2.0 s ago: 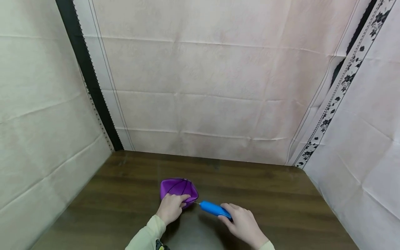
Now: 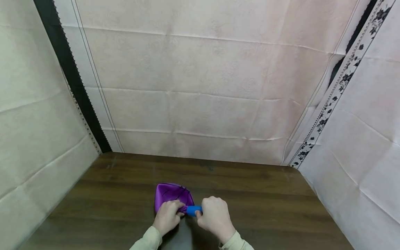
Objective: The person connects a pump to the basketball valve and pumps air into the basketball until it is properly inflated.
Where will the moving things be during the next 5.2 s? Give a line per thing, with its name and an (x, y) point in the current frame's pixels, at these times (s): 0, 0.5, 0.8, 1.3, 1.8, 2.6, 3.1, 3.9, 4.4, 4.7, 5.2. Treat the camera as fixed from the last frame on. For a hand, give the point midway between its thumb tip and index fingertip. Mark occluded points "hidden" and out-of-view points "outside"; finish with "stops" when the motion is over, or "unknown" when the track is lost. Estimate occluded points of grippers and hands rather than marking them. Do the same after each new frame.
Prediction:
blue hand pump: (199, 211) (197, 208) (193, 207) (205, 208) (207, 207) (206, 208) (204, 211) (193, 211) (200, 212) (202, 209) (207, 207)
left hand: (182, 212) (182, 210) (182, 208) (182, 207) (181, 207) (182, 208) (183, 210) (184, 208) (186, 212) (196, 208) (213, 209)
right hand: (199, 214) (197, 211) (194, 212) (207, 211) (207, 209) (206, 211) (205, 216) (194, 217) (200, 215) (205, 207) (214, 201)

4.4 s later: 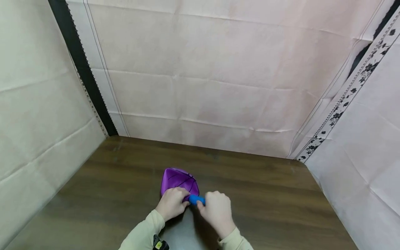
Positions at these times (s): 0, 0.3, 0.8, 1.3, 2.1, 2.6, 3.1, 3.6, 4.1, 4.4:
purple deflated basketball: (179, 183) (174, 183) (174, 186) (168, 185) (166, 189) (161, 190) (163, 190) (165, 192) (162, 188) (164, 191)
blue hand pump: (201, 201) (204, 198) (209, 197) (204, 190) (206, 192) (201, 187) (204, 189) (205, 188) (200, 183) (204, 188)
left hand: (188, 200) (197, 197) (215, 199) (210, 190) (211, 192) (207, 187) (209, 189) (210, 188) (206, 183) (209, 186)
right hand: (201, 204) (207, 197) (216, 192) (241, 181) (220, 185) (234, 182) (225, 185) (229, 181) (235, 178) (230, 181)

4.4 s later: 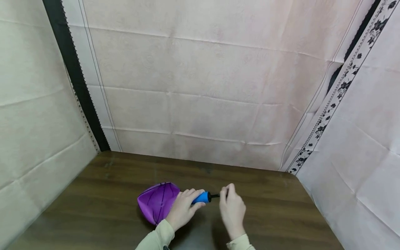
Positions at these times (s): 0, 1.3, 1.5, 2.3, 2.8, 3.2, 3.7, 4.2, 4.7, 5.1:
purple deflated basketball: (157, 203) (152, 201) (152, 200) (156, 201) (151, 199) (151, 199) (162, 203) (153, 199) (151, 198) (157, 200)
blue hand pump: (198, 199) (192, 196) (191, 195) (193, 198) (190, 195) (190, 197) (196, 201) (189, 196) (186, 194) (194, 202)
left hand: (203, 197) (199, 195) (197, 194) (200, 198) (197, 194) (196, 196) (202, 200) (196, 195) (194, 194) (201, 202)

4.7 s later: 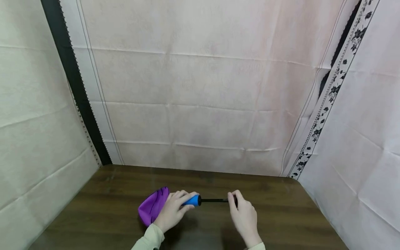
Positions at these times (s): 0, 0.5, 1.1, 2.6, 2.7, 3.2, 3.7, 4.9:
purple deflated basketball: (154, 206) (160, 209) stops
blue hand pump: (189, 201) (198, 209) (196, 207) (192, 202) (194, 202) (198, 207) (194, 203) (193, 202)
left hand: (197, 201) (204, 209) (202, 206) (198, 201) (201, 201) (206, 206) (201, 201) (201, 201)
right hand: (225, 197) (212, 207) (223, 205) (232, 198) (232, 196) (216, 205) (222, 200) (227, 199)

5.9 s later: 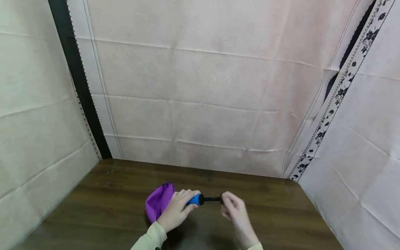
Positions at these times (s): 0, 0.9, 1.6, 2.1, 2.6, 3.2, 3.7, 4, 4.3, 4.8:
purple deflated basketball: (159, 202) (157, 201) (164, 200) (169, 200) (172, 200) (173, 202) (163, 197) (167, 200) (172, 202) (166, 197)
blue hand pump: (193, 200) (189, 199) (191, 201) (194, 205) (198, 206) (200, 206) (189, 202) (195, 205) (202, 210) (190, 202)
left hand: (199, 199) (196, 198) (198, 200) (201, 202) (206, 205) (207, 204) (197, 202) (203, 204) (209, 209) (197, 202)
right hand: (222, 201) (230, 198) (227, 199) (218, 201) (219, 204) (216, 203) (234, 205) (220, 206) (216, 211) (228, 211)

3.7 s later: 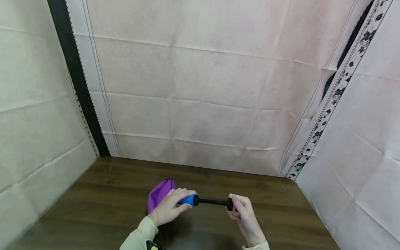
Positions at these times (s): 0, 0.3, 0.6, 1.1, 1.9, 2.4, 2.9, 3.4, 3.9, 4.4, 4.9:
purple deflated basketball: (161, 195) (165, 198) (170, 199) (164, 195) (160, 195) (162, 198) (157, 194) (162, 196) (161, 196) (161, 195) (162, 198)
blue hand pump: (187, 200) (192, 203) (199, 208) (188, 200) (185, 195) (194, 201) (184, 191) (190, 198) (188, 197) (187, 196) (195, 201)
left hand: (195, 200) (200, 202) (206, 207) (194, 200) (193, 196) (202, 200) (190, 191) (196, 196) (195, 196) (195, 196) (202, 201)
right hand: (231, 203) (217, 204) (213, 208) (226, 208) (225, 203) (209, 204) (234, 194) (212, 199) (211, 198) (223, 197) (211, 199)

